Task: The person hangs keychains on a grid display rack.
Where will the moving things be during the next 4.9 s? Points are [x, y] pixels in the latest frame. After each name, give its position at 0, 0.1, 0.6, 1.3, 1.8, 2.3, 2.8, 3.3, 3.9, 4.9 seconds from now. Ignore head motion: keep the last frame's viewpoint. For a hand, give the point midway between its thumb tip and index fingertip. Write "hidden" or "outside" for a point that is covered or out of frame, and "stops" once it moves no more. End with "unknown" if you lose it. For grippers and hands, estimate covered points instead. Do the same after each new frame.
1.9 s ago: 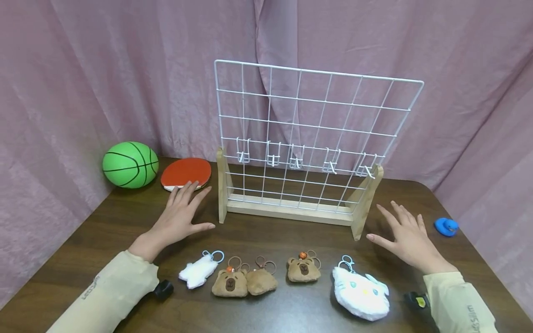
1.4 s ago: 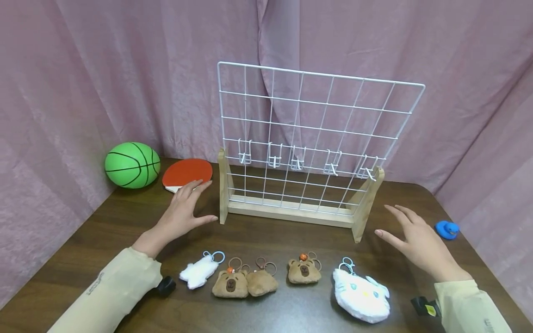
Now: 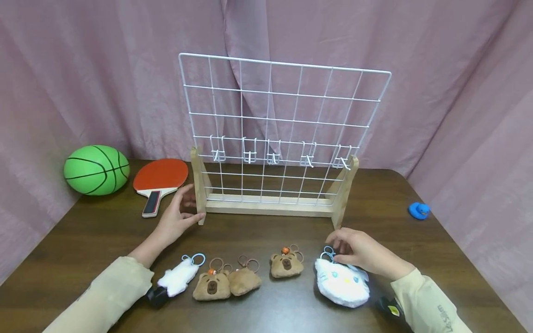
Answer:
white Hello Kitty plush keychain: [342, 283] [342, 283] [342, 283] [341, 286] [342, 286] [343, 285] [340, 279] [339, 266] [336, 230] [340, 203]
right hand: [327, 251] [326, 253] [326, 255] [327, 257] [326, 258] [328, 252] [338, 241] [342, 229] [347, 212] [351, 175]

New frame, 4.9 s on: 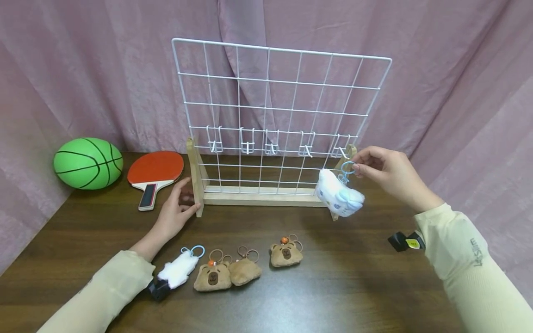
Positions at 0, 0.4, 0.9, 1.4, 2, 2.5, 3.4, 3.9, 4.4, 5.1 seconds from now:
right hand: [350, 166] [348, 158] [346, 158] [345, 157] [352, 153] [357, 160] [333, 202] [317, 219] [304, 234] [297, 244]

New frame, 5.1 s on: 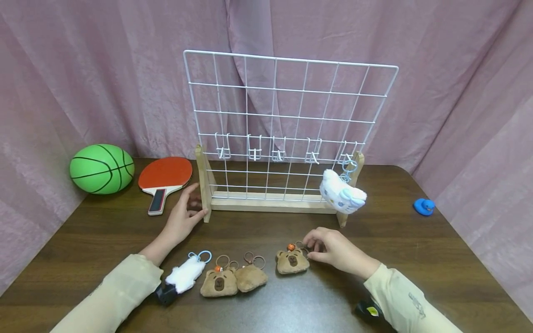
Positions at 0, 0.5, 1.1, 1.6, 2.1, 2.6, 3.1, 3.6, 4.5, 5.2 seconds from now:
brown capybara plush keychain: [292, 262] [292, 262] [292, 262] [292, 263] [292, 265] [296, 264] [307, 244] [310, 229] [309, 198] [311, 189]
right hand: [304, 250] [302, 251] [303, 252] [302, 249] [305, 243] [309, 237] [313, 222] [316, 204] [318, 171] [318, 163]

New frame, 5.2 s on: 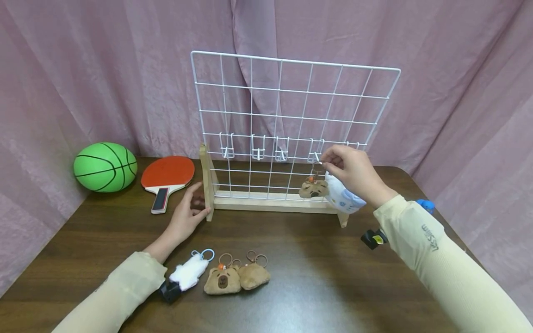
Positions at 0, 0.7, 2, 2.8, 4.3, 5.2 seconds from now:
right hand: [321, 163] [322, 160] [320, 181] [292, 217] [262, 253] [258, 260]

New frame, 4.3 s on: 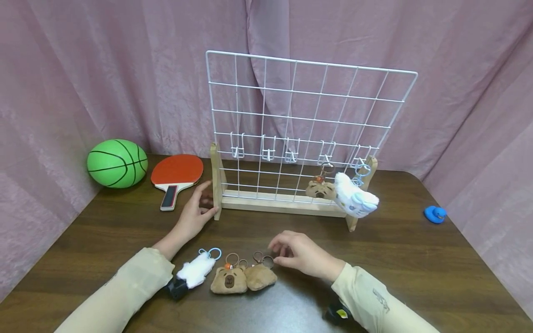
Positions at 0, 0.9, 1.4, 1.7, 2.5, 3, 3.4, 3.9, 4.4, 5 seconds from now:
brown capybara plush keychain: [261, 277] [261, 277] [261, 278] [262, 278] [263, 279] [267, 279] [272, 272] [279, 257] [286, 237] [288, 220]
right hand: [269, 255] [265, 261] [269, 260] [269, 258] [272, 251] [274, 247] [277, 244] [282, 231] [287, 211] [289, 192]

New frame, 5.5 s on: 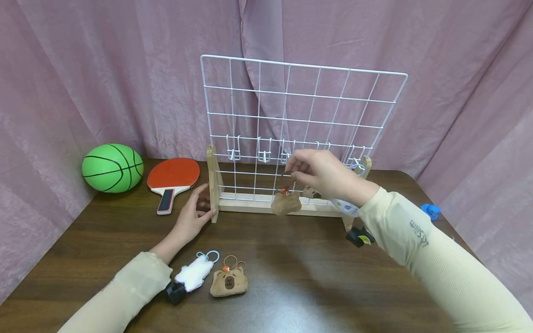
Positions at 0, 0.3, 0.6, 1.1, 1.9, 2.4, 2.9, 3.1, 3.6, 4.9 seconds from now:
brown capybara plush keychain: [286, 203] [289, 193] [291, 190] [289, 189] [283, 188] stops
right hand: [288, 173] [290, 165] [291, 161] [290, 162] [290, 157] [287, 160] [272, 180] [264, 189] [251, 212] [228, 256]

